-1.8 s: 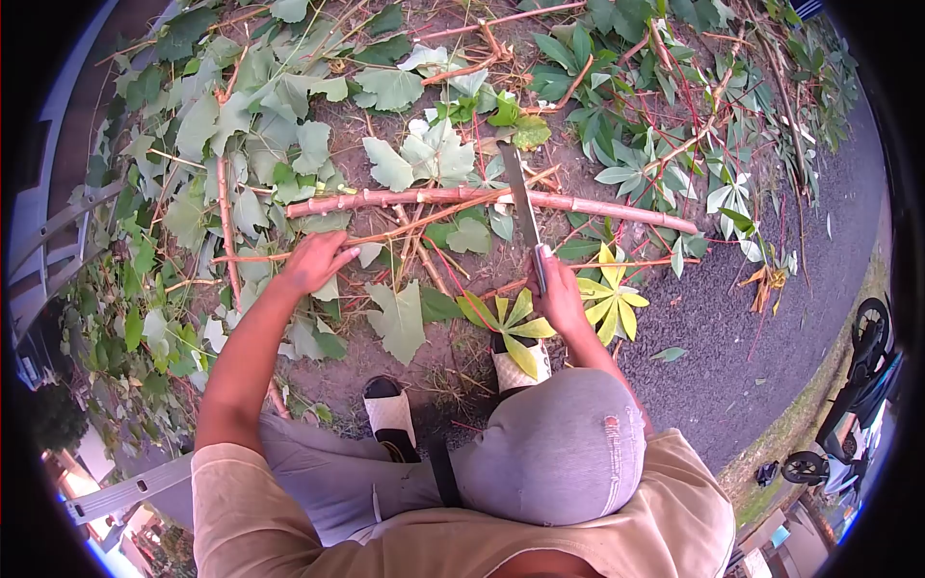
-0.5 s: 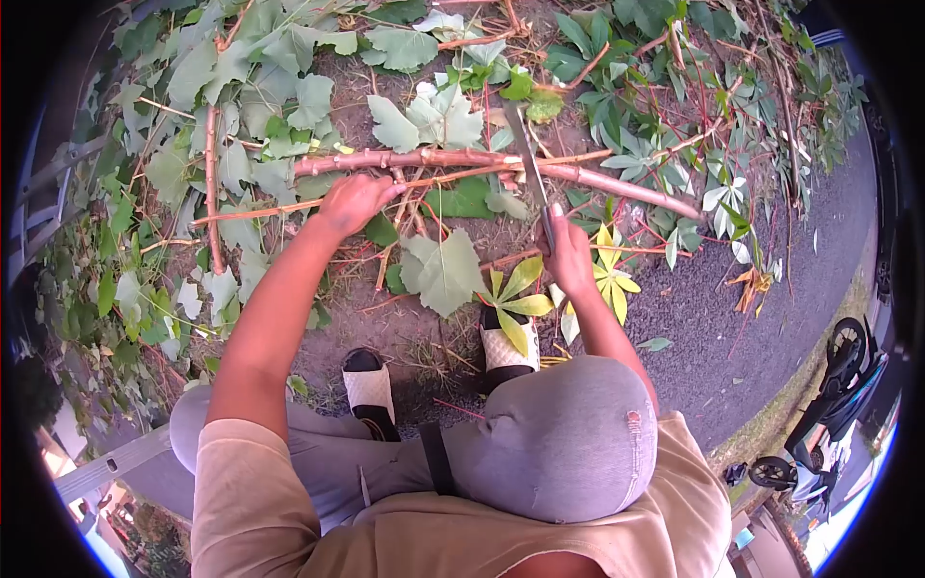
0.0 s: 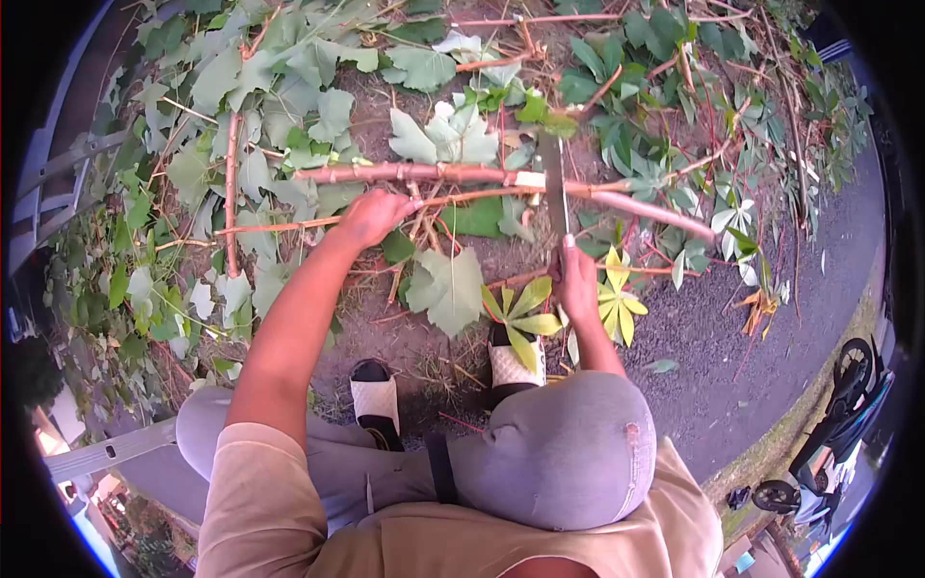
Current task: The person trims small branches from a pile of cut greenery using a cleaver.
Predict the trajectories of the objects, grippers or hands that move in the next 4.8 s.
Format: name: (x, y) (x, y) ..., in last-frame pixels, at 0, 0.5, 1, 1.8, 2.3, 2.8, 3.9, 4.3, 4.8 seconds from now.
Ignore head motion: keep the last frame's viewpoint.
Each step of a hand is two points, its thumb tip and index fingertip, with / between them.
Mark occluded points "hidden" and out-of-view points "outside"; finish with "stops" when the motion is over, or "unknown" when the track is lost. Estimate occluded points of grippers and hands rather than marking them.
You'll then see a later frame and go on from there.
metal cleaver: (556, 195) (548, 199) (571, 194) (582, 160) (571, 174) (552, 186) (607, 198) (576, 222) (567, 231)
thin orange-brown branch: (422, 204) (435, 198) (441, 207) (437, 211) (437, 208) (435, 212) (448, 184) (419, 195) (466, 191)
left hand: (417, 204)/(401, 210) (432, 200)/(410, 206) (440, 210)/(421, 212) (436, 218)/(417, 216) (435, 216)/(414, 215) (429, 218)/(411, 215) (497, 187)/(494, 163) (410, 193)/(406, 170) (390, 207)/(378, 197)
right hand: (572, 237)/(558, 269) (576, 238)/(559, 259) (576, 236)/(554, 258) (604, 199)/(574, 228) (589, 213)/(563, 244) (565, 218)/(550, 251) (613, 229)/(584, 246) (574, 249)/(551, 269) (568, 254)/(541, 273)

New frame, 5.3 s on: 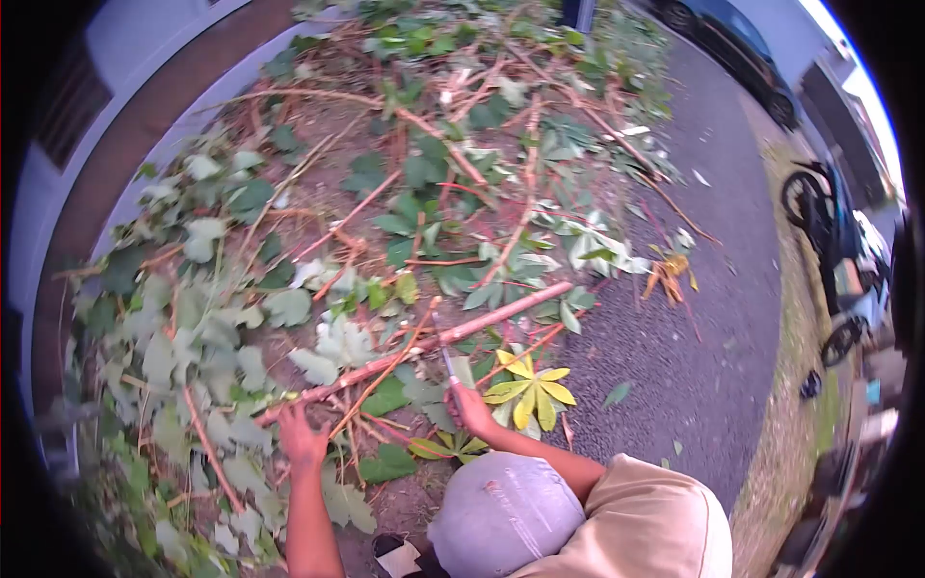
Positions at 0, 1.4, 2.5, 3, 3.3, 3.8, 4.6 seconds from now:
metal cleaver: (449, 370) (448, 350) (410, 302) (403, 333) (439, 273) (435, 272) (429, 317)
thin orange-brown branch: (358, 400) (337, 415) (363, 406) (363, 401) (379, 388) (375, 373) (368, 375)
left hand: (325, 427)/(300, 403) (329, 435)/(320, 439) (358, 419)/(353, 418) (358, 416)/(355, 408) (361, 410)/(359, 399) (354, 400)/(352, 391) (354, 403)/(352, 393)
right hand: (455, 380)/(448, 402) (454, 352)/(442, 373) (444, 338)/(425, 358) (430, 353)/(424, 382) (444, 351)/(424, 365) (435, 353)/(417, 363) (430, 367)/(426, 385)

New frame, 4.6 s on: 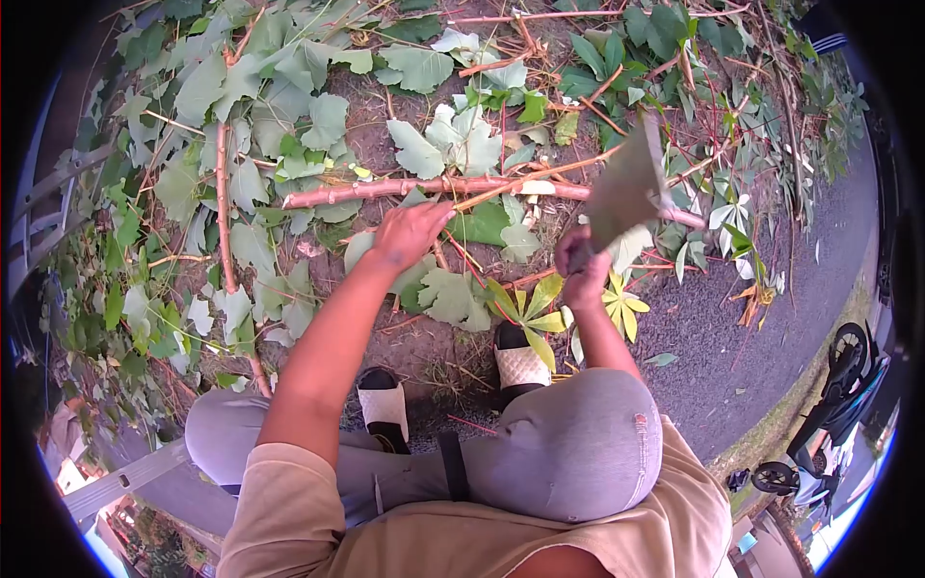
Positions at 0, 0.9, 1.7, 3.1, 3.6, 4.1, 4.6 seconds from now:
metal cleaver: (624, 191) (573, 155) (753, 152) (772, 182) (590, 162) (558, 188) (748, 176)
right hand: (596, 248)/(562, 255) (589, 212)/(558, 244) (715, 252)/(646, 233) (719, 248)/(670, 221) (570, 219)/(578, 241) (537, 241)/(543, 252) (657, 218)/(645, 231)

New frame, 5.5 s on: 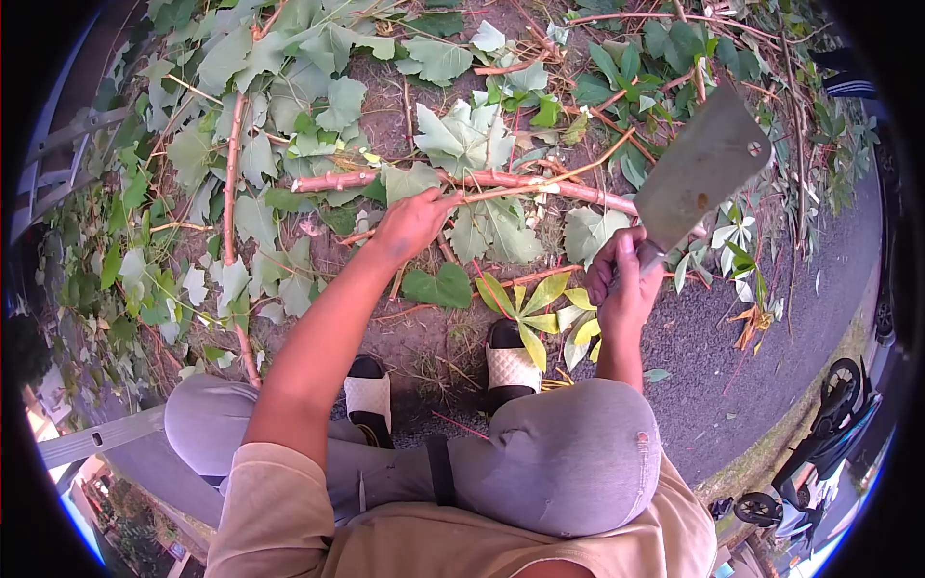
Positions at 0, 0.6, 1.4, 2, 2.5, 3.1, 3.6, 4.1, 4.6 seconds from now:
metal cleaver: (697, 176) (567, 186) (804, 284) (669, 177) (608, 193) (726, 231) (790, 154) (633, 138) (614, 208)
thin orange-brown branch: (491, 195) (453, 201) (634, 155) (534, 179) (526, 190) (533, 186) (535, 184) (509, 199) hidden
left hand: (446, 212)/(460, 194) (436, 210)/(460, 190) (587, 173)/(603, 144) (489, 202)/(499, 178) (490, 213)/(504, 187) (488, 208)/(499, 184) (501, 210)/(498, 190) (498, 208)/(493, 199) (509, 69)/(534, 26)
right hand: (626, 237)/(618, 248) (551, 235)/(549, 250) (744, 276)/(717, 272) (621, 231)/(612, 245) (566, 238)/(567, 251) (610, 216)/(603, 229) (749, 237)/(658, 194) (641, 182)/(606, 212) (602, 248)/(580, 269)

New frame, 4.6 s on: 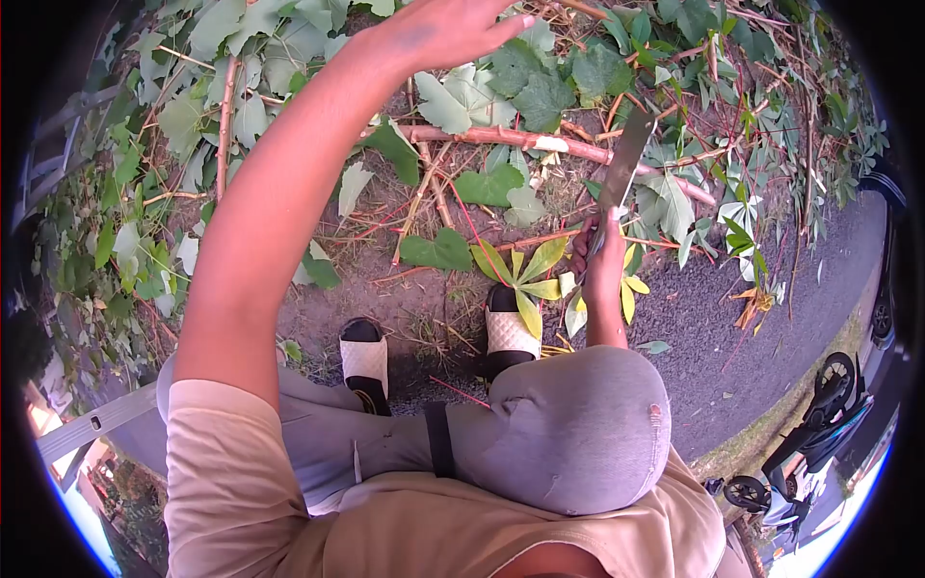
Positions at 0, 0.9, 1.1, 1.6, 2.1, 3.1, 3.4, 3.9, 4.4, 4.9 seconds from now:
metal cleaver: (623, 171) (474, 223) (478, 207) (592, 90) (556, 114) (625, 184) (709, 159) (563, 135) (550, 147) (732, 120)
thin greenish-tan leafy branch: (421, 195) (431, 177) (432, 167) (405, 159) (382, 161) (461, 160) (505, 148) (480, 171) (474, 180) (478, 179)
left hand: (517, 19)/outside (435, 194)/(414, 181) (427, 183)/(402, 174) (407, 172)/(381, 172) (355, 193)/(323, 188) (395, 191)/(400, 150) (473, 169)/(461, 165) (457, 197)/(448, 194) (455, 207)/(446, 203) (453, 207)/(443, 202)
right hand: (609, 210)/(586, 232) (469, 267)/(468, 264) (475, 253)/(472, 244) (585, 142)/(580, 134) (580, 159)/(581, 146) (597, 220)/(595, 212) (655, 204)/(644, 191) (568, 180)/(547, 204) (578, 169)/(547, 187) (660, 185)/(610, 161)

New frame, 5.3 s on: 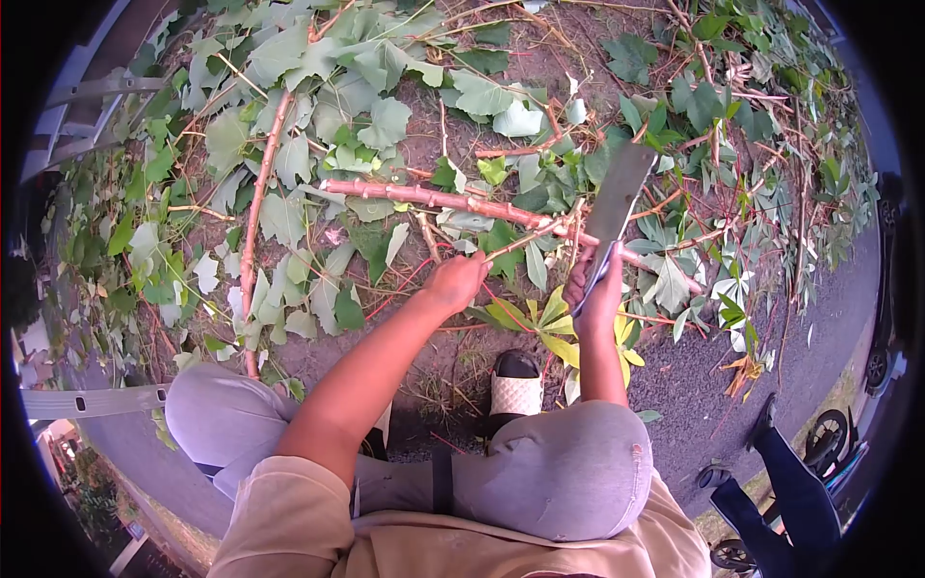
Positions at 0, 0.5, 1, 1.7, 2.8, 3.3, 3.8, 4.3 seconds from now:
metal cleaver: (614, 207) (565, 236) (660, 234) (566, 236) (657, 240) (683, 254) (583, 259) (614, 245)
thin greenish-tan leafy branch: (509, 247) (501, 249) (501, 253) (497, 251) (451, 68) (562, 201) (547, 232) (557, 236)
left hand: (489, 266)/(477, 264) (487, 264)/(477, 265) (486, 267)/(475, 266) (482, 261)/(465, 276) (465, 67)/(447, 74) (529, 221)/(538, 198) (484, 256)/(484, 240) (504, 252)/(490, 249)
right hand: (623, 246)/(588, 258) (570, 267)/(546, 286) (606, 277)/(578, 273) (583, 273)/(557, 281) (652, 281)/(622, 286) (668, 294)/(632, 287) (588, 291)/(564, 301) (614, 274)/(588, 271)

